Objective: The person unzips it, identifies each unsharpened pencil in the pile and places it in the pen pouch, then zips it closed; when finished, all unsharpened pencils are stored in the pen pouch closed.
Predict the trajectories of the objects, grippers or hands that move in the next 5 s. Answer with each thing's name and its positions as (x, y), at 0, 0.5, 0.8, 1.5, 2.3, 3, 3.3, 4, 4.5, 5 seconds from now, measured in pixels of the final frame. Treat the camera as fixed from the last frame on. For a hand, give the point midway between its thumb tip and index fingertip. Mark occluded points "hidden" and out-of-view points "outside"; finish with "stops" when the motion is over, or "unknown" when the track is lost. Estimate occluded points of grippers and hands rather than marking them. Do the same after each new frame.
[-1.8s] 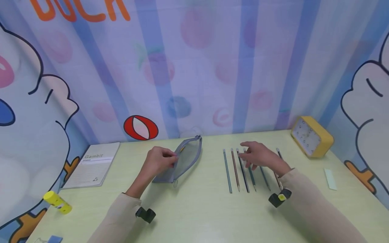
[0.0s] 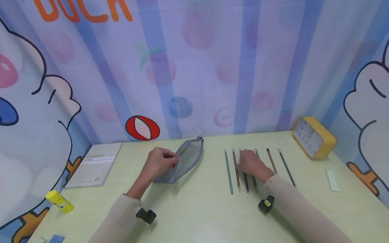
dark blue unsharpened pencil: (244, 174) (239, 165) (231, 162) (203, 168) (183, 162) hidden hidden hidden hidden hidden
light teal unsharpened pencil: (229, 171) (229, 171) (229, 171) (229, 171) (229, 171) (229, 171) (229, 171) (229, 171) (229, 171) (230, 180)
right hand: (235, 161) (233, 149) (227, 146) (200, 153) (187, 150) (187, 150) (194, 147) (218, 148) (222, 154) (223, 156)

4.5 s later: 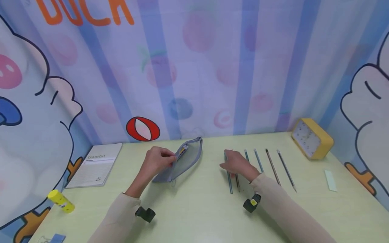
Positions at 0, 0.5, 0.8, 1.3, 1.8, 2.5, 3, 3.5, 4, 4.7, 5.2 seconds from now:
light teal unsharpened pencil: (229, 174) (228, 175) (228, 175) (223, 169) (208, 163) (179, 161) (178, 162) hidden hidden hidden hidden
left hand: (177, 155) (176, 154) (176, 154) (176, 154) (177, 154) (177, 155) (178, 155) (176, 153) (177, 153) (175, 154) (169, 169)
right hand: (221, 155) (222, 157) (221, 162) (218, 154) (205, 150) (183, 152) (185, 148) (182, 168) (175, 179) (178, 169) (177, 165)

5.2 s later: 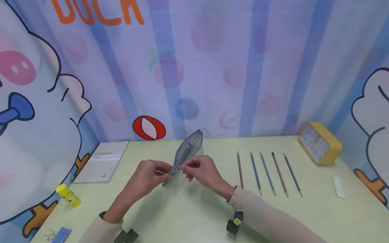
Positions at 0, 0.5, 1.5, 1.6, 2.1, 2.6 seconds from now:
gray mesh zippered pen pouch: (185, 154) (187, 151) (190, 156) (191, 156) (193, 157) (194, 156)
left hand: (174, 169) (178, 168) (177, 173) (176, 174) (172, 172) (168, 161)
right hand: (182, 165) (183, 163) (204, 142) (207, 140) (218, 137) (225, 151)

